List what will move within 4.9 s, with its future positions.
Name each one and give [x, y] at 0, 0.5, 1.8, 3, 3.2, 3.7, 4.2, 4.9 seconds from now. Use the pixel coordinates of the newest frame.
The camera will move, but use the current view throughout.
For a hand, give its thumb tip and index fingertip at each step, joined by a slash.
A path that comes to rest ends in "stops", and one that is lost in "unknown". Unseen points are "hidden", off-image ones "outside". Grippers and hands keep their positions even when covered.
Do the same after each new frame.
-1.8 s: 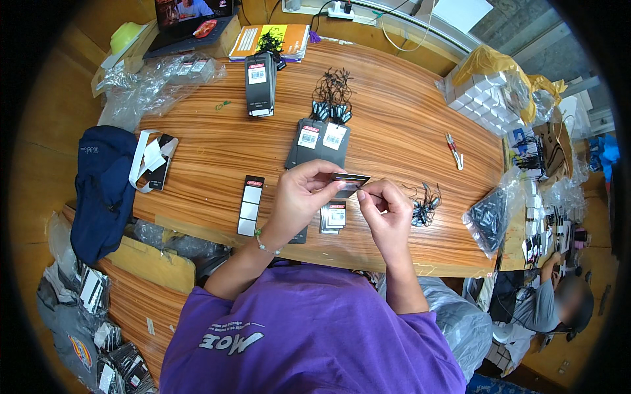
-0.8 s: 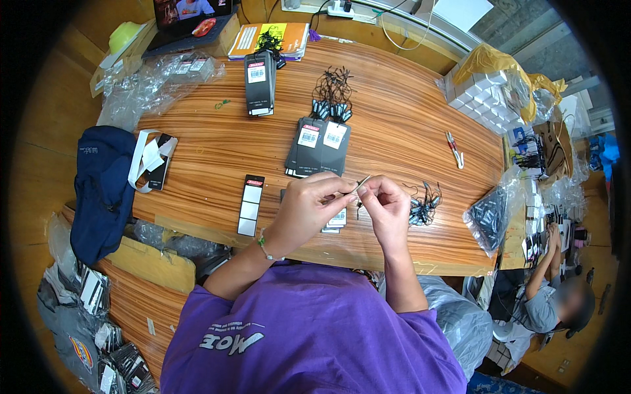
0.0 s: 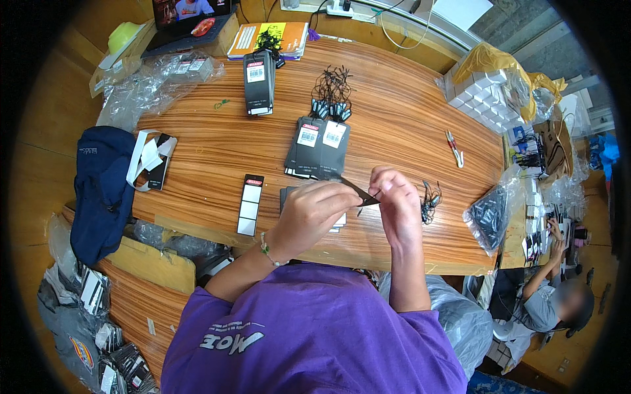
black hang tag with barcode card: [360, 194] [351, 216] [332, 193] [376, 203] [396, 211] [387, 200] [368, 193] [363, 203]
black string with plastic seal: [366, 203] [373, 199] [343, 201] [403, 204] [396, 205] [403, 195] [383, 186] [376, 186]
left hand: [351, 206]/[355, 199] [340, 218]/[345, 199] [329, 190]/[329, 176] [383, 205]/[393, 200] [378, 197]/[384, 187] [390, 216]/[388, 188] [369, 191]/[368, 172] [369, 190]/[373, 171]
right hand: [383, 182]/[378, 186] [425, 177]/[417, 173] [349, 192]/[353, 192] [451, 189]/[446, 189] [473, 183]/[471, 180] unknown

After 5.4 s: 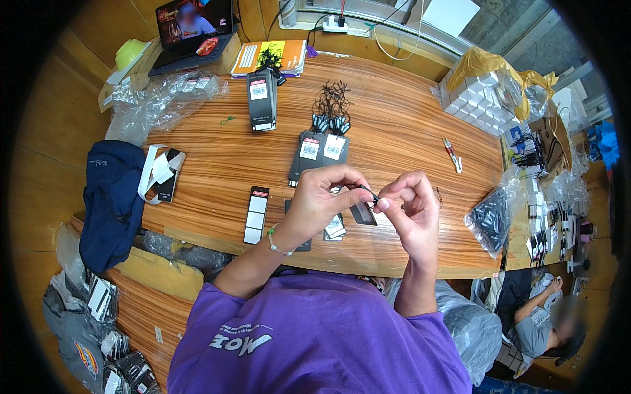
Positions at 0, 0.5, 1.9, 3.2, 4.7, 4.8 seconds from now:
black hang tag with barcode card: [363, 212] [364, 211] [360, 230] [357, 204] [385, 190] [376, 199]
black string with plastic seal: [373, 197] [374, 199] [372, 212] [401, 171] [418, 194] [413, 192]
left hand: [368, 195]/[368, 188] [368, 191]/[365, 190] [370, 204]/[360, 209] [370, 211]/[364, 173] [309, 151]/[298, 134] [305, 150]/[296, 136]
right hand: [380, 200]/[393, 189] [378, 202]/[391, 193] [376, 211]/[378, 209] [400, 180]/[383, 183] [466, 157]/[454, 156] [464, 155]/[453, 154]

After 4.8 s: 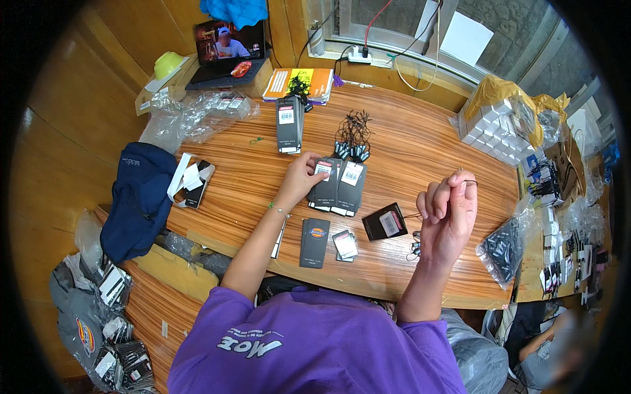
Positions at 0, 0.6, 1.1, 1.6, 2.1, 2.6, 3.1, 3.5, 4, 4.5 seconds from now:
black hang tag with barcode card: [385, 223] [352, 222] [355, 231] [325, 222] [328, 182] stops
black hang tag with barcode card: [321, 181] [261, 181] [252, 191] stops
black string with plastic seal: [415, 216] [385, 217] [355, 216] [358, 176] [343, 147] hidden hidden hidden hidden hidden
left hand: [327, 174]/[319, 161] [267, 170]/[267, 157] [372, 246]/[377, 212] [330, 197]/[349, 193] [335, 167]/[334, 155] [240, 192]/[221, 172] [224, 229]/[206, 213] [232, 234]/[218, 214] [236, 215]/[226, 197] [225, 214]/[212, 199]
right hand: [464, 182]/[454, 181] [426, 173]/[413, 175] [390, 164]/[378, 166] [390, 133]/[377, 135] [375, 93]/[369, 95] [473, 224]/[445, 193] [325, 293]/[306, 280] [306, 294]/[290, 282] [281, 314]/[267, 304] [221, 374]/[214, 366]

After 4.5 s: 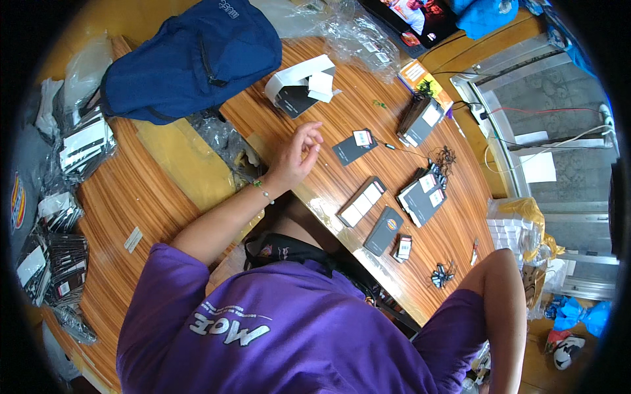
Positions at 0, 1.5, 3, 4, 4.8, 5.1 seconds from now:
black hang tag with barcode card: [355, 147] [355, 147] hidden hidden [366, 163] [363, 161]
black string with plastic seal: [389, 147] [389, 147] [387, 152] [396, 158] [427, 160] [427, 160]
left hand: [317, 148]/[320, 124] [317, 147]/[321, 126] [378, 154]/[381, 150] [384, 162]/[386, 153] [385, 156]/[383, 153] [385, 151]/[381, 149]
right hand: [364, 371]/[336, 360] outside [388, 160]/[388, 154] [396, 163]/[399, 155] [391, 163]/[394, 159] [389, 162]/[389, 159]

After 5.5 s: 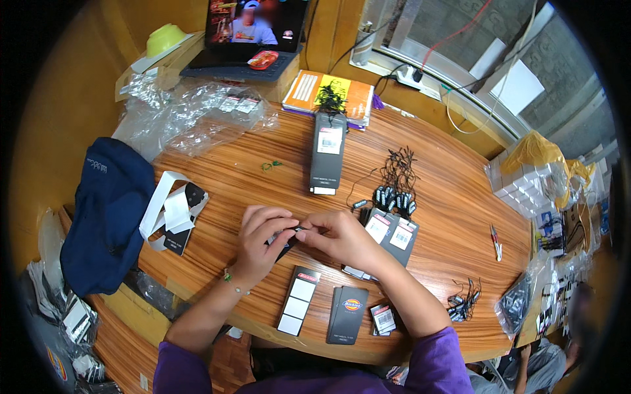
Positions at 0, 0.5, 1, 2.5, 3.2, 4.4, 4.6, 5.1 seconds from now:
black hang tag with barcode card: [284, 243] [273, 250] [284, 247] [287, 246] [284, 249] hidden hidden hidden
left hand: [293, 229]/[290, 222] [281, 237]/[279, 233] [290, 240]/[283, 235] [296, 231]/[290, 231] [302, 234]/[294, 233] [317, 237]/[312, 230] [315, 239]/[309, 232] [314, 244]/[310, 241]
right hand: [300, 236]/[306, 235] [287, 239]/[301, 255] [298, 240]/[299, 244] [307, 232]/[308, 232] [311, 233]/[311, 236] [326, 228]/[325, 227] [325, 227]/[326, 227] [326, 239]/[328, 236]

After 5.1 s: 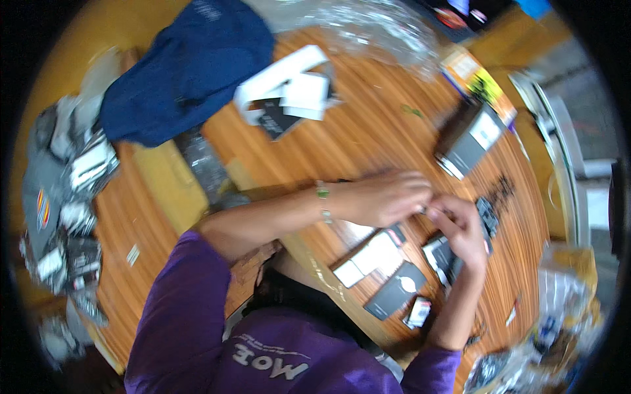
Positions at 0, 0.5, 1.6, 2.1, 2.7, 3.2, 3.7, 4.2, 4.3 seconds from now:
black hang tag with barcode card: hidden [389, 206] [386, 195] [372, 186] [373, 186] [370, 186] [374, 189] [371, 181] [371, 180]
left hand: [419, 211]/[415, 206] [421, 196]/[413, 194] [402, 176]/[399, 174] [391, 159]/[387, 160] [391, 157]/[387, 160] [391, 166]/[381, 166] [390, 166]/[383, 168] [383, 152]/[386, 150] [380, 153]/[384, 151]
right hand: [430, 214]/[431, 212] [429, 206]/[424, 209] [416, 183]/[411, 184] [403, 180]/[407, 175] [406, 176]/[409, 172] [396, 181]/[400, 177] [400, 186]/[402, 187] [397, 179]/[394, 178] [396, 180]/[394, 179]

